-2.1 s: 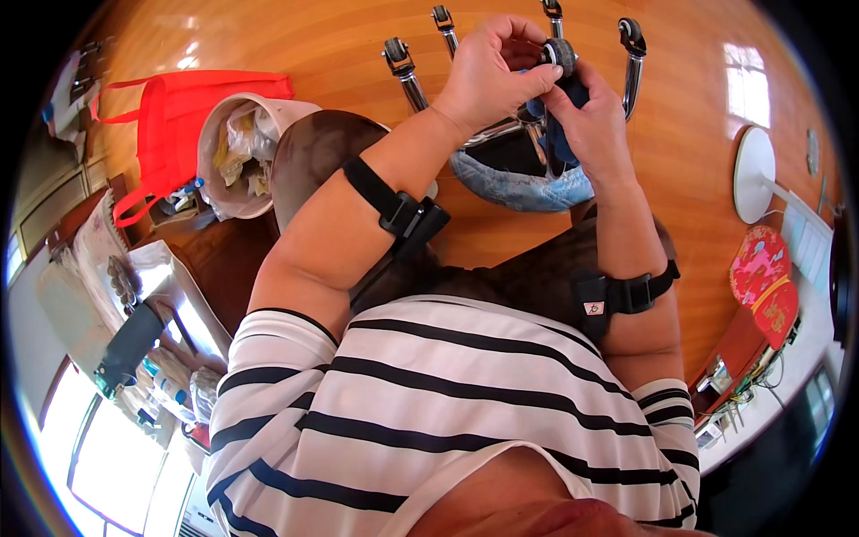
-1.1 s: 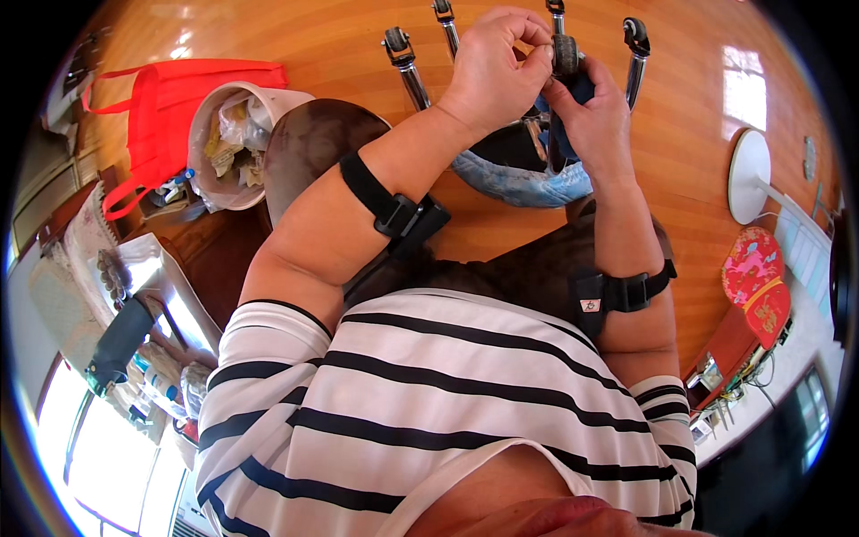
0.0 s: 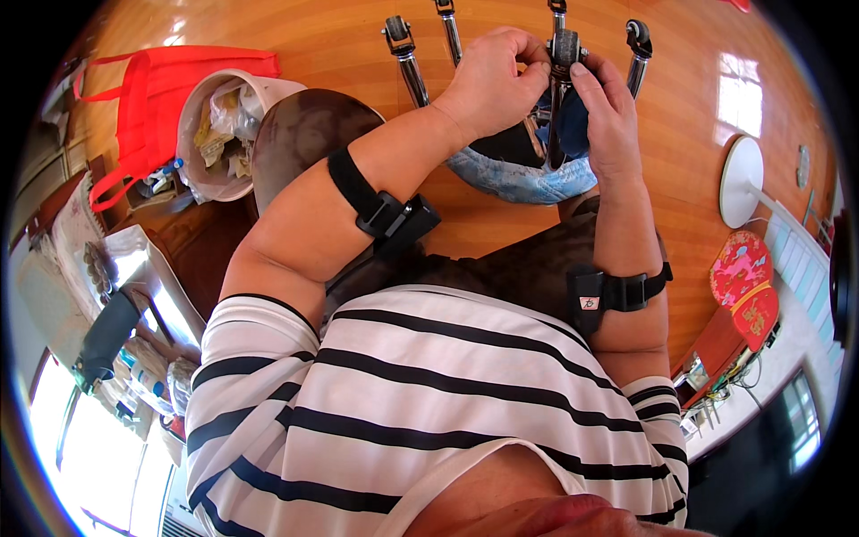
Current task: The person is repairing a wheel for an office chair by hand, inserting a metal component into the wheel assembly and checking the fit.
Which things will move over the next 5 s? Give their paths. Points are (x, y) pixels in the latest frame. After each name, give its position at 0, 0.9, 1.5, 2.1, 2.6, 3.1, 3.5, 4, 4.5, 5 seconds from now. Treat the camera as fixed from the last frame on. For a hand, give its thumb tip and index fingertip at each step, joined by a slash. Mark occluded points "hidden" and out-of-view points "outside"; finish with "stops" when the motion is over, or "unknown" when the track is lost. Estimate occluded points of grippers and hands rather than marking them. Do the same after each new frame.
black and grey caster wheel: (565, 48) (578, 51) (581, 50) (583, 53) (585, 56) (582, 58) (581, 59) (581, 57) (582, 52) (576, 58)
left hand: (544, 70)/(539, 68) (545, 61)/(548, 68) (544, 67)/(543, 79) (553, 55)/(549, 50) (571, 52)/(565, 50) (539, 35)/(545, 46) (553, 41)/(554, 49) (569, 59)/(566, 62) (569, 63)/(556, 64) (551, 76)/(543, 74)
right hand: (576, 63)/(571, 57) (577, 59)/(578, 65) (580, 63)/(578, 63) (586, 62)/(577, 63) (592, 61)/(574, 60) (596, 61)/(574, 59) (596, 62)/(573, 57) (593, 60)/(570, 57) stops

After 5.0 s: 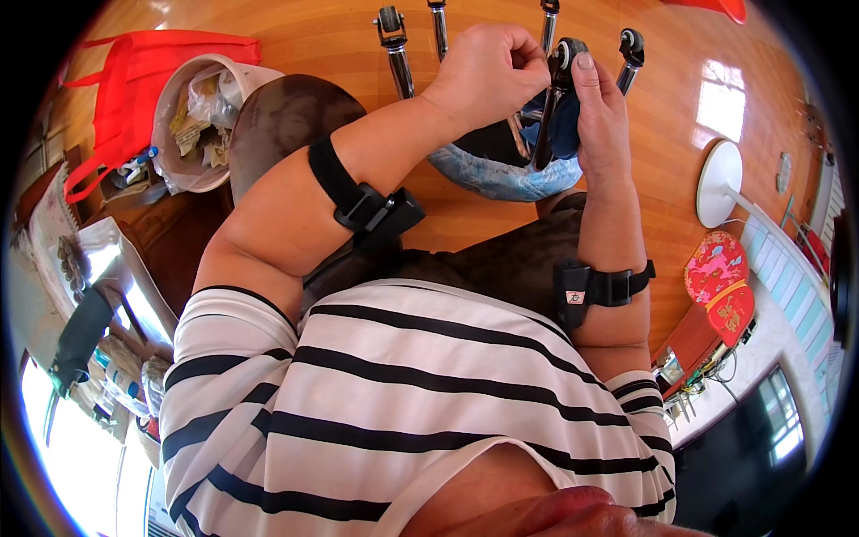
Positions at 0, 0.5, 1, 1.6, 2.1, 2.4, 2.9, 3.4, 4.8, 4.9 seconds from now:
left hand: (543, 72)/(535, 70) (528, 40)/(527, 47) (546, 49)/(548, 58) (548, 46)/(539, 55) (545, 50)/(543, 53) (548, 52)/(544, 56) (547, 53)/(546, 63) (546, 56)/(542, 60) (543, 40)/(546, 55) (539, 39)/(545, 53)
right hand: (584, 56)/(562, 59) (584, 58)/(561, 60) (587, 64)/(566, 64) (577, 63)/(554, 65) (582, 64)/(554, 62) (577, 63)/(557, 61) (564, 69)/(556, 64) (567, 67)/(558, 63) (567, 75)/(561, 66) (566, 75)/(561, 66)

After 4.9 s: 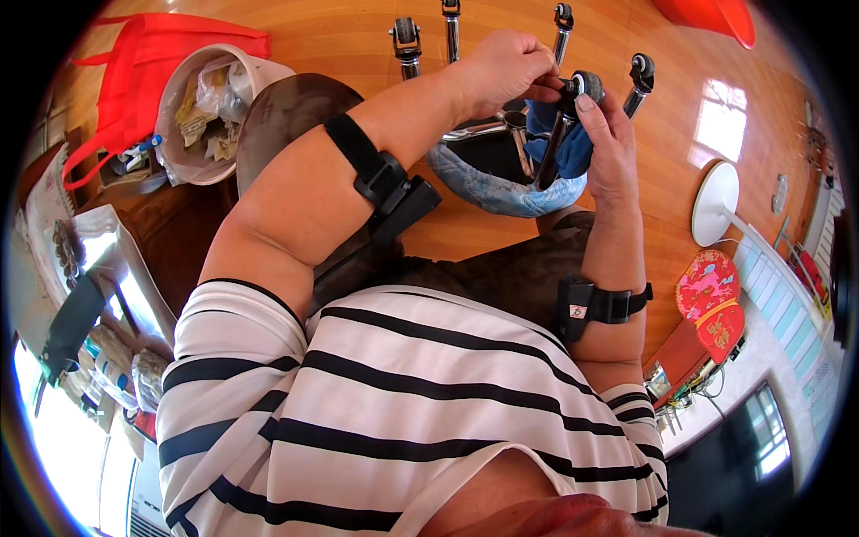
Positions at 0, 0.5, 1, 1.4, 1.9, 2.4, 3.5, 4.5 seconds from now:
blue cloth: (573, 148) (574, 151) (575, 152) (558, 127) (566, 131) (560, 137) (569, 153) (572, 153)
left hand: (556, 58)/(559, 72) (547, 54)/(551, 68) (541, 44)/(545, 58) outside/(500, 7) (194, 150)/(191, 155) (214, 136)/(209, 140) (566, 73)/(559, 87) (567, 82)/(560, 94)

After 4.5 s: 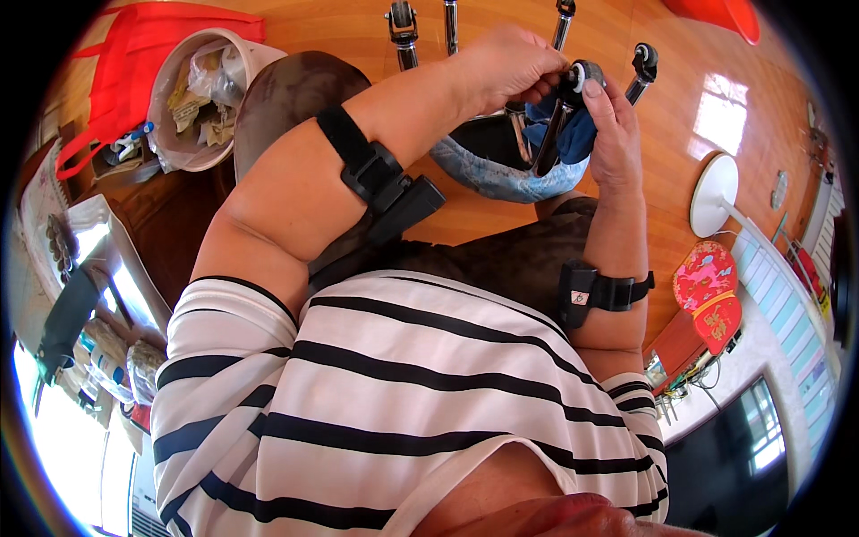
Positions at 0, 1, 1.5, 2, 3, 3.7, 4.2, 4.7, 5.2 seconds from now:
black and grey caster wheel: (584, 77) (589, 78) (587, 76) (579, 78) (575, 92) (587, 80) (589, 82) stops
left hand: (569, 64)/(562, 77) (564, 70)/(559, 85) (565, 71)/(560, 84) (564, 63)/(560, 76) (573, 63)/(567, 80) (567, 57)/(561, 74) (563, 53)/(567, 71) (555, 50)/(562, 64) (547, 45)/(554, 57)
right hand: (584, 83)/(574, 72) (589, 89)/(576, 69) (592, 80)/(578, 68) (591, 77)/(571, 69) (583, 89)/(570, 86) (583, 94)/(586, 69) (583, 100)/(589, 65) stops

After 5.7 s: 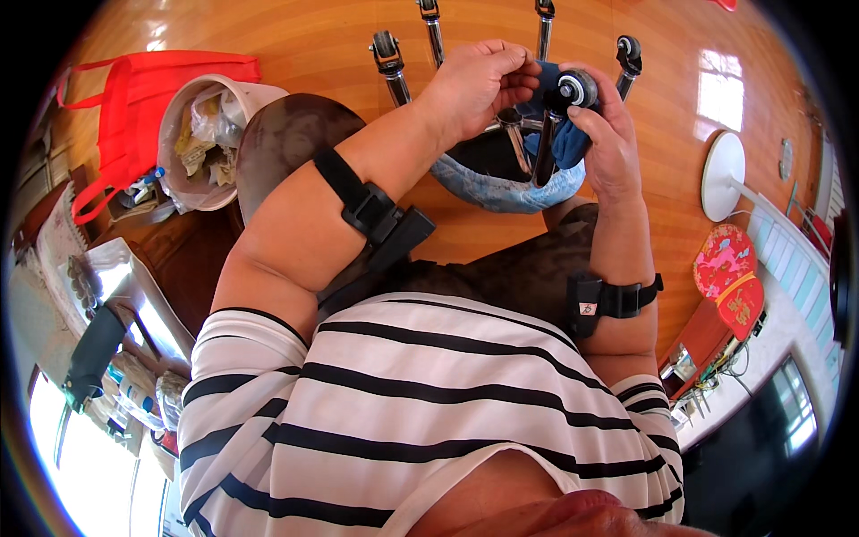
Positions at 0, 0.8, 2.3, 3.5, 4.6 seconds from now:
black and grey caster wheel: (576, 89) (575, 86) (561, 85) (564, 86) (562, 75)
blue cloth: (568, 140) (547, 114) (564, 143) (555, 142) (562, 137)
left hand: (520, 51)/(532, 62) (172, 175)/(176, 182) (541, 79)/(543, 71) (559, 81)/(566, 65) (547, 86)/(547, 59)
right hand: (572, 110)/(568, 69) (580, 107)/(569, 66) (564, 102)/(556, 75) (556, 95)/(544, 80) (563, 91)/(552, 71)

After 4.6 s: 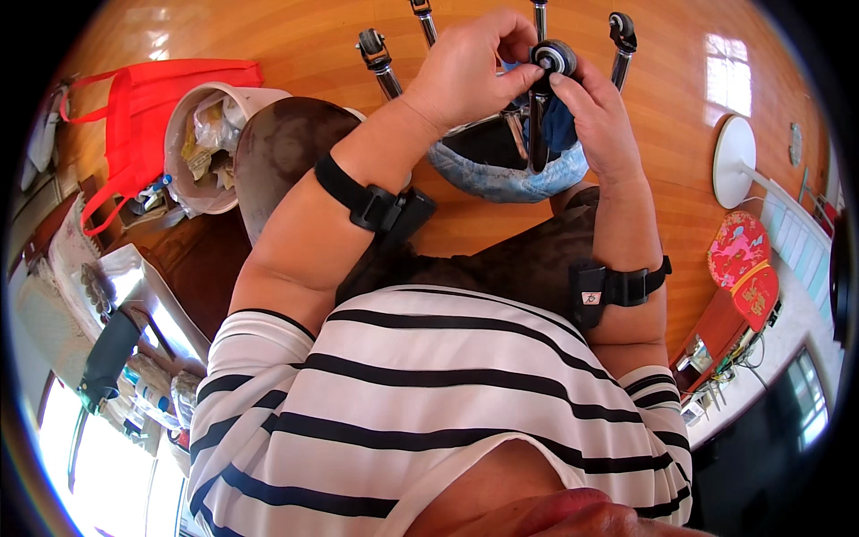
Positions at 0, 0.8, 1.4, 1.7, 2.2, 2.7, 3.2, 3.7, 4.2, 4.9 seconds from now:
left hand: (537, 72)/(534, 44) (550, 65)/(545, 63) (536, 84)/(523, 85) (512, 57)/(504, 62) (528, 59)/(523, 57) (528, 43)/(528, 51) (529, 48)/(528, 59) (513, 40)/(513, 54) (531, 48)/(533, 57) (533, 56)/(526, 58)

